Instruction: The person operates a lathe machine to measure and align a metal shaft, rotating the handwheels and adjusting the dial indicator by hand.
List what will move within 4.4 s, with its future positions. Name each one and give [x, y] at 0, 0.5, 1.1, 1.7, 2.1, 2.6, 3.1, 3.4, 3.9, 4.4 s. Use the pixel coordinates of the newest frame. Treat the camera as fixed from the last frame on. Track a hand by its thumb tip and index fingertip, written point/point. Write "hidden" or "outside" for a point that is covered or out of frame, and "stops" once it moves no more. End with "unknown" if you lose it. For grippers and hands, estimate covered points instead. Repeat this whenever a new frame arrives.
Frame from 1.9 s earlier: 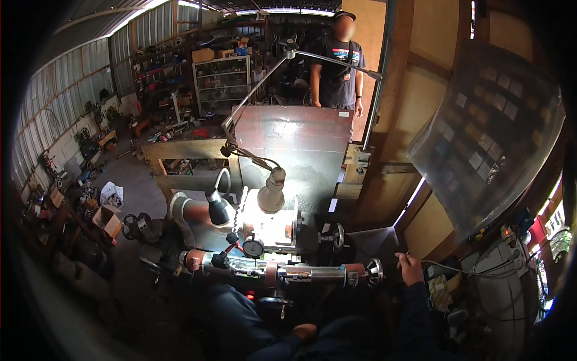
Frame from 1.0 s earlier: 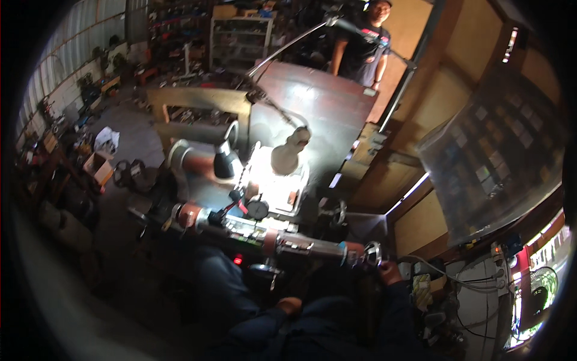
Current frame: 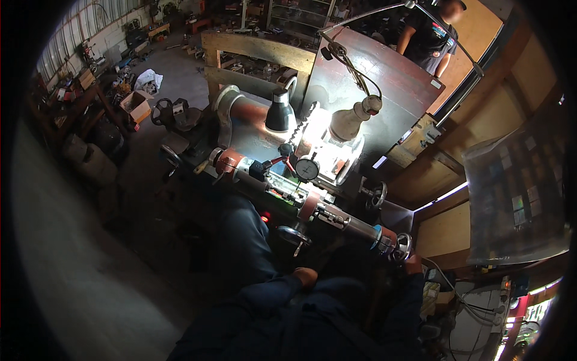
small thin hex key: hidden hidden hidden hidden [332, 193] [322, 201] [322, 205] [323, 204] [321, 204] hidden
right hand: [402, 250]/[400, 250] [416, 255]/[411, 255] [405, 242]/[401, 243] [433, 224]/[435, 216] [339, 190]/[336, 186] [324, 198]/[323, 197] [325, 199]/[323, 197] [327, 198]/[324, 198] [325, 198]/[325, 199] [402, 216]/[408, 214]

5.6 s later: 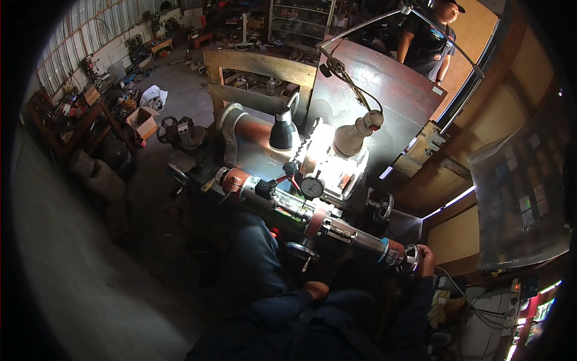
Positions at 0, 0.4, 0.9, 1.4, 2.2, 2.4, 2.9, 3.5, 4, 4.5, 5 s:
right hand: [417, 248]/[416, 248] [405, 268]/[404, 266] [421, 250]/[419, 251] [405, 261]/[402, 260] [336, 211]/[334, 208] [334, 212]/[332, 211] [332, 213]/[332, 214] [333, 211]/[331, 211] [332, 213]/[333, 215] [350, 196]/[352, 199] [421, 253]/[420, 250]

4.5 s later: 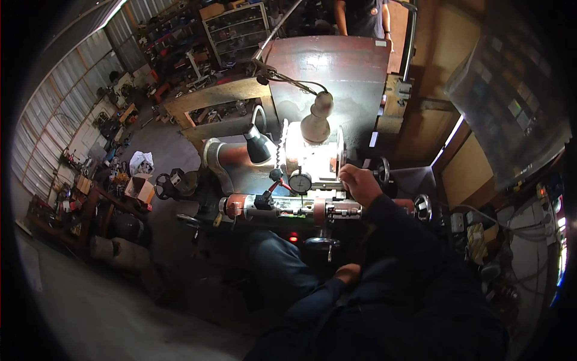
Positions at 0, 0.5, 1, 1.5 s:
right hand: [341, 176]/[344, 178] [435, 200]/[432, 197] [429, 227]/[428, 225] [424, 200]/[422, 202]

